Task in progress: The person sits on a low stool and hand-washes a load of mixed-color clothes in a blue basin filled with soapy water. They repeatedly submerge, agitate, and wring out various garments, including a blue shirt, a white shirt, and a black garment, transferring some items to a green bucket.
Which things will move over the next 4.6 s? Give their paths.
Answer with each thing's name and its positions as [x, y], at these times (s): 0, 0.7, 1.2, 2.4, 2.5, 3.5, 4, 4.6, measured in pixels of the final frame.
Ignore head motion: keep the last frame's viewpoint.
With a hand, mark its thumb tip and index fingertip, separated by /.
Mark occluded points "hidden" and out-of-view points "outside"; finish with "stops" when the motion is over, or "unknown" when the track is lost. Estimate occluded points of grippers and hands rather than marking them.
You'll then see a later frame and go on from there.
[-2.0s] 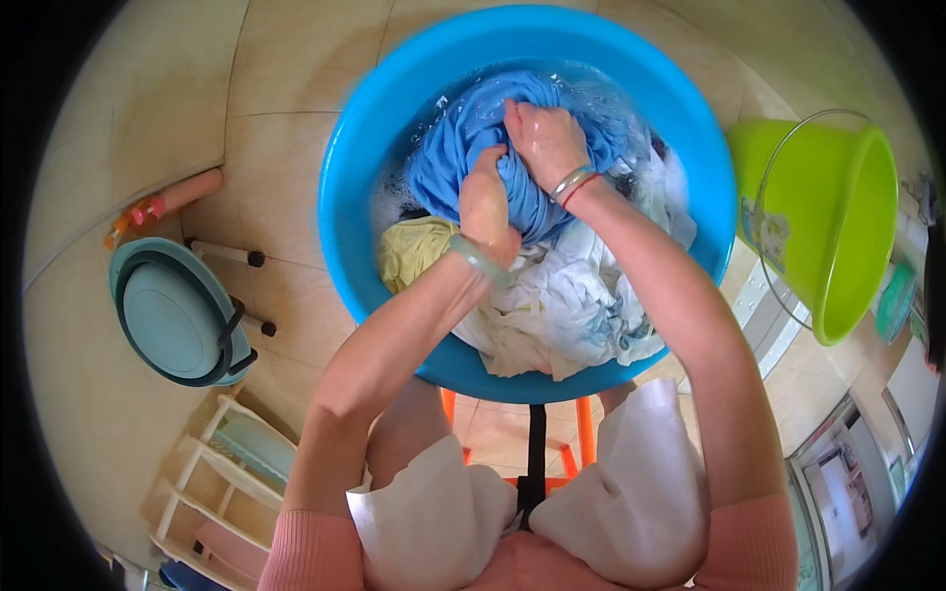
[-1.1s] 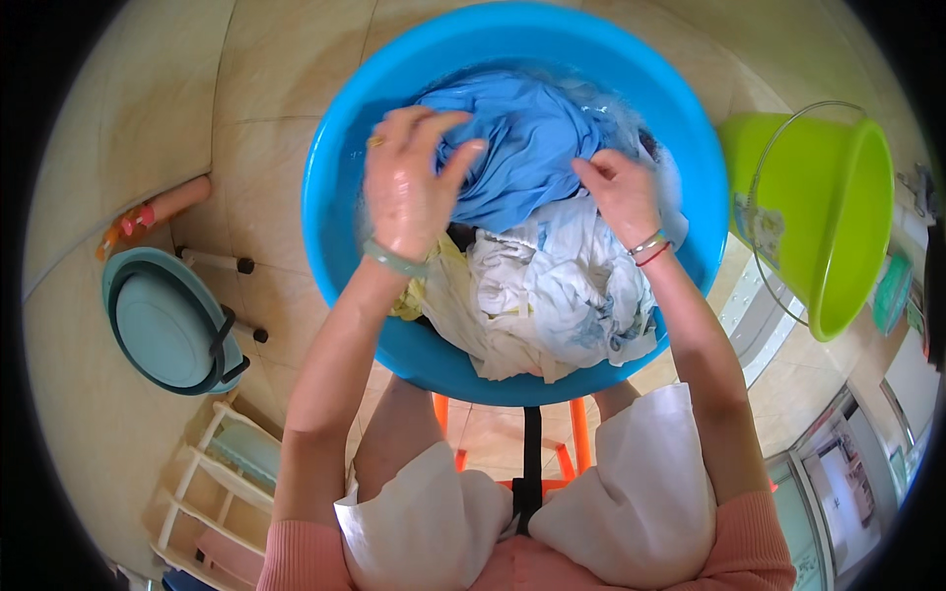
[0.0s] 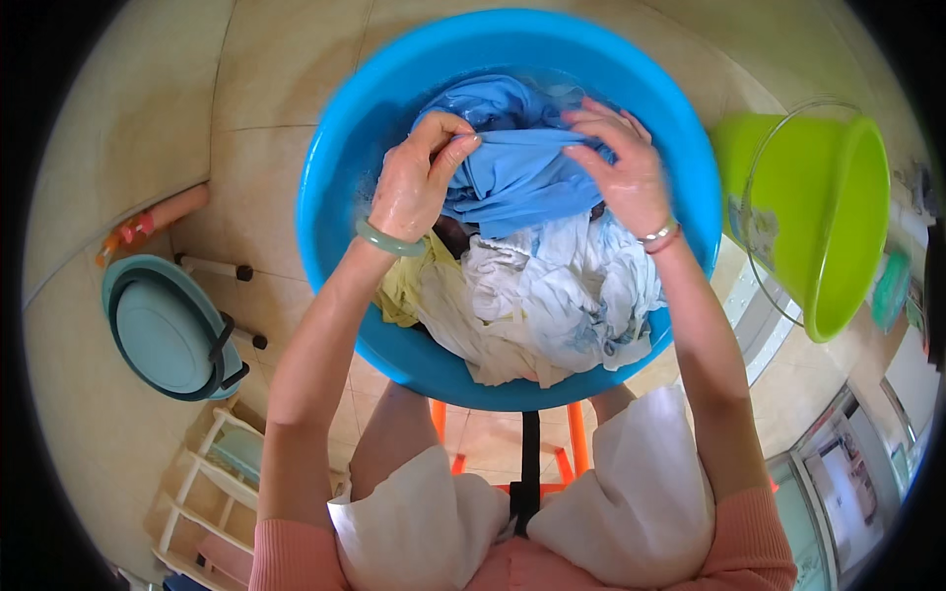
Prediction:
blue shirt with black and white sleeves: [510, 160] [482, 173] [491, 164] [503, 171] [509, 165] [471, 166] [513, 160] [500, 215]
left hand: [473, 143]/[466, 139] [473, 150]/[484, 158] [464, 163]/[466, 182] [465, 159]/[446, 147] [488, 171]/[461, 150] [376, 148]/[416, 134] [530, 245]/[523, 177] [436, 263]/[487, 239]
right hand: [564, 153]/[567, 135] [458, 146]/[477, 159] [429, 178]/[445, 184] [583, 118]/[560, 106] [581, 123]/[555, 105] [562, 189]/[565, 151] [672, 145]/[642, 121] [616, 181]/[604, 174]

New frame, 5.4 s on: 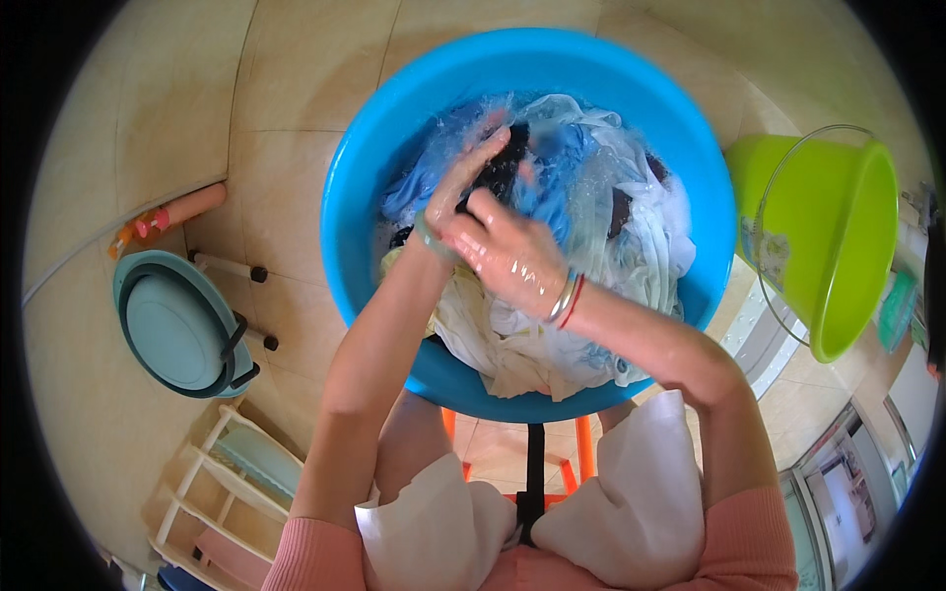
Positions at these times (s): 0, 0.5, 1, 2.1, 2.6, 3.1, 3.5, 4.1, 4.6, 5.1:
blue shirt with black and white sleeves: [503, 165] [491, 174] [496, 164] [492, 159] [485, 160] [494, 221] [516, 222] [399, 267] [526, 199] [524, 173]
left hand: [483, 132]/[506, 128] [492, 169]/[514, 164] [484, 163]/[507, 159] [497, 171]/[524, 167] [485, 186]/[512, 180] [483, 327]/[471, 273] [529, 315]/[502, 262] [228, 282]/[258, 223] [453, 264]/[432, 239] [515, 202]/[510, 193]
right hand: [453, 237]/[452, 226] [498, 151]/[507, 165] [522, 119]/[526, 140] [496, 141]/[507, 155] [499, 138]/[510, 152] [572, 197]/[572, 196] [638, 251]/[618, 232] [505, 248]/[505, 215] [624, 144]/[583, 149] [601, 176]/[580, 138]

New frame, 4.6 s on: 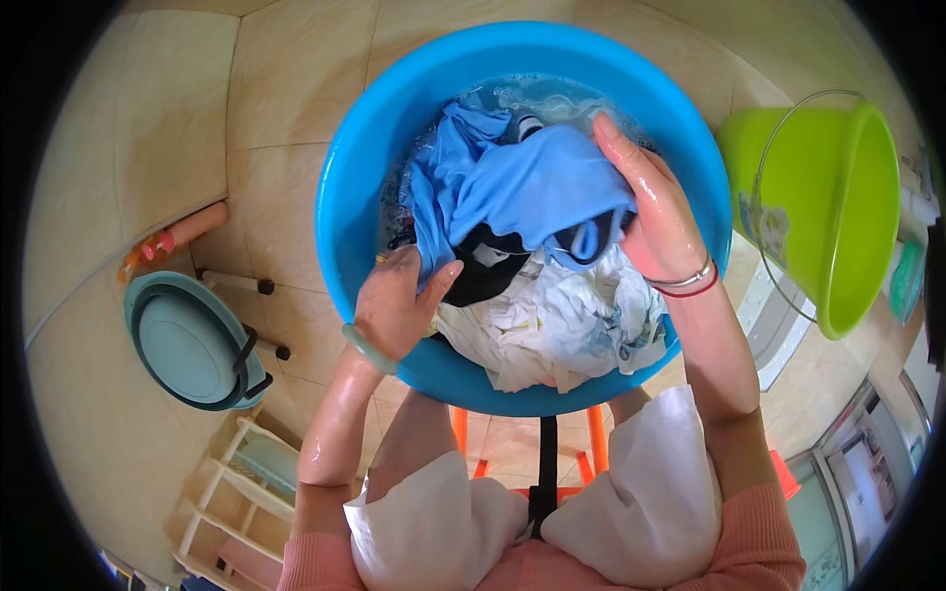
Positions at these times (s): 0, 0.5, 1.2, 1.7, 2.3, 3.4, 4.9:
blue shirt with black and white sleeves: [514, 192] [511, 167] [492, 198] [470, 192] [470, 182] [475, 168] [472, 180]
left hand: [450, 260]/[429, 238] [505, 196]/[500, 188] [460, 195]/[473, 194] [480, 214]/[496, 234] [509, 242]/[498, 207] [494, 163]/[524, 154] [501, 188]/[516, 191]
right hand: [603, 129]/[565, 138] [584, 163]/[564, 128] [582, 173]/[573, 184] [501, 336]/[504, 329] [579, 167]/[585, 161] [442, 295]/[466, 284] [498, 230]/[510, 229]

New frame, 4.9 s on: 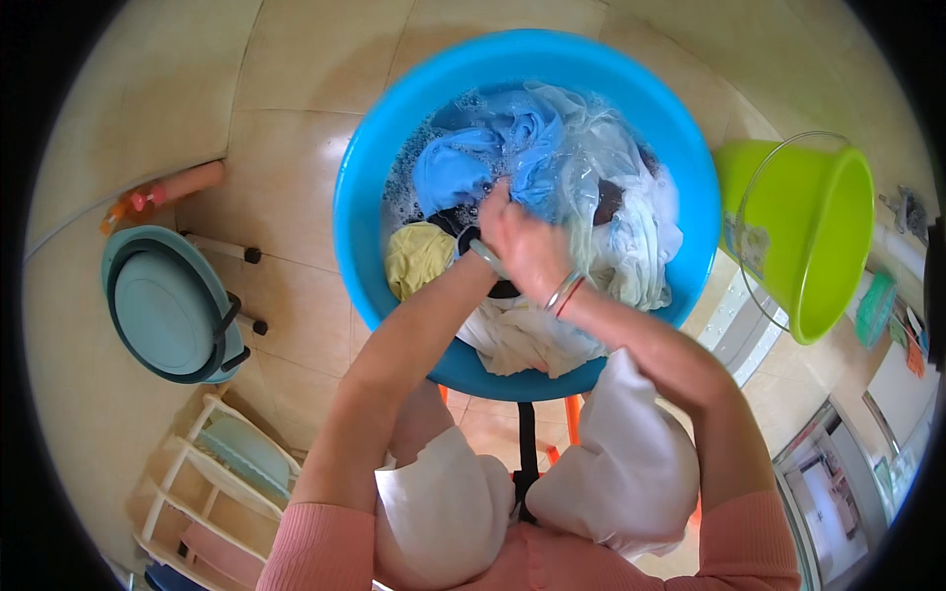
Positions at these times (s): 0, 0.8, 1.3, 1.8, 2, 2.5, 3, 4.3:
blue shirt with black and white sleeves: [485, 165] [485, 163] [487, 163] [512, 157] [512, 161] [510, 180] [491, 146] [506, 168]
left hand: [509, 177]/[522, 183] [495, 170]/[510, 174] [494, 168]/[511, 170] [540, 193]/[512, 157] [533, 157]/[535, 160] [464, 120]/[482, 138] [497, 169]/[516, 176] [498, 168]/[516, 172]
right hand: [508, 216]/[518, 216] [533, 157]/[535, 169] [527, 163]/[535, 174] [604, 162]/[600, 140] [573, 172]/[570, 142] [556, 182]/[561, 151] [486, 170]/[499, 180] [555, 138]/[550, 140]

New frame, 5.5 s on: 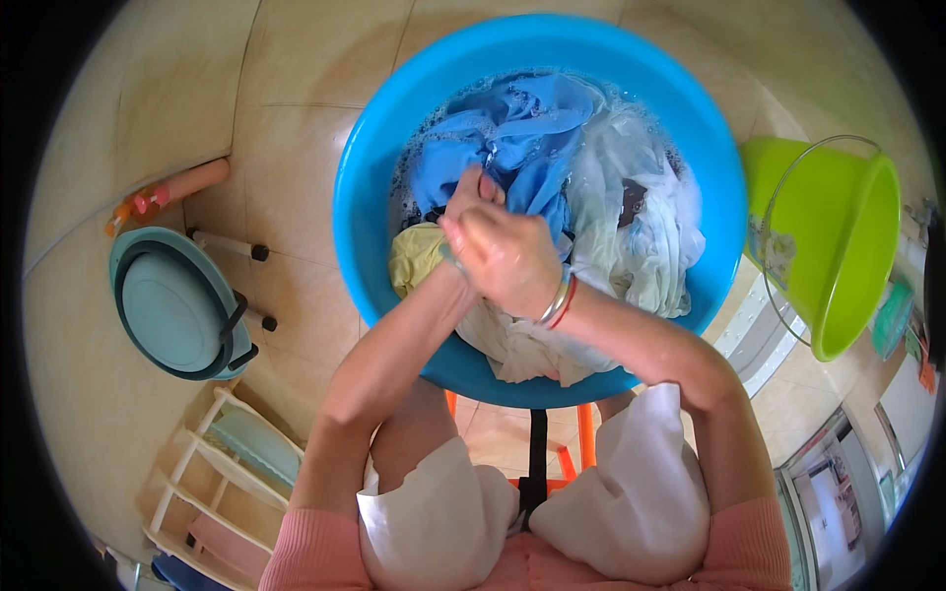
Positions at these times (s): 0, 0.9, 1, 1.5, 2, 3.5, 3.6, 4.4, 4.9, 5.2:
blue shirt with black and white sleeves: [506, 155] [511, 164] [507, 167] [504, 177] [534, 237] [530, 129] [532, 124] [546, 219] [612, 338] [661, 245]
left hand: [484, 172]/[506, 177] [495, 175]/[493, 150] [496, 164]/[494, 144] [490, 209]/[483, 188] [470, 241]/[489, 169] [505, 168]/[506, 138] [512, 167]/[518, 136] [536, 230]/[530, 226] [545, 174]/[576, 169] [574, 238]/[590, 227]
right hand: [474, 196]/[491, 201] [528, 162]/[519, 137] [527, 149]/[514, 126] [546, 213]/[531, 161] [629, 208]/[634, 151] [554, 178]/[541, 142] [567, 174]/[552, 141] [695, 272]/[696, 203] unknown

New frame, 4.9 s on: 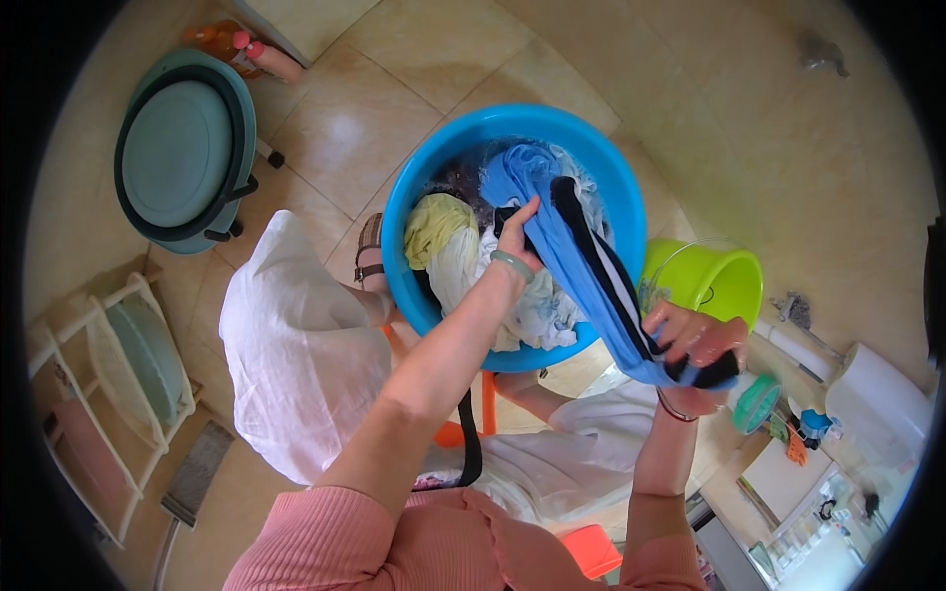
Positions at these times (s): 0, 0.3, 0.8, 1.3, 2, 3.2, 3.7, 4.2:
blue shirt with black and white sleeves: [579, 259] [597, 242] [551, 253] [571, 273] [611, 284] [562, 287] [564, 283] [565, 311]
left hand: [537, 198]/[553, 203] [533, 244]/[543, 242] [548, 246]/[570, 249] [547, 289]/[574, 268] [633, 365]/[604, 334] [586, 232]/[588, 255] [589, 262]/[597, 259] [598, 278]/[571, 261]
right hand: [717, 377]/[701, 357] [731, 220]/[743, 191] [601, 225]/[588, 215] [570, 218]/[558, 188] [618, 254]/[582, 246] [563, 267]/[559, 243] [628, 257]/[588, 238] [608, 232]/[612, 204]

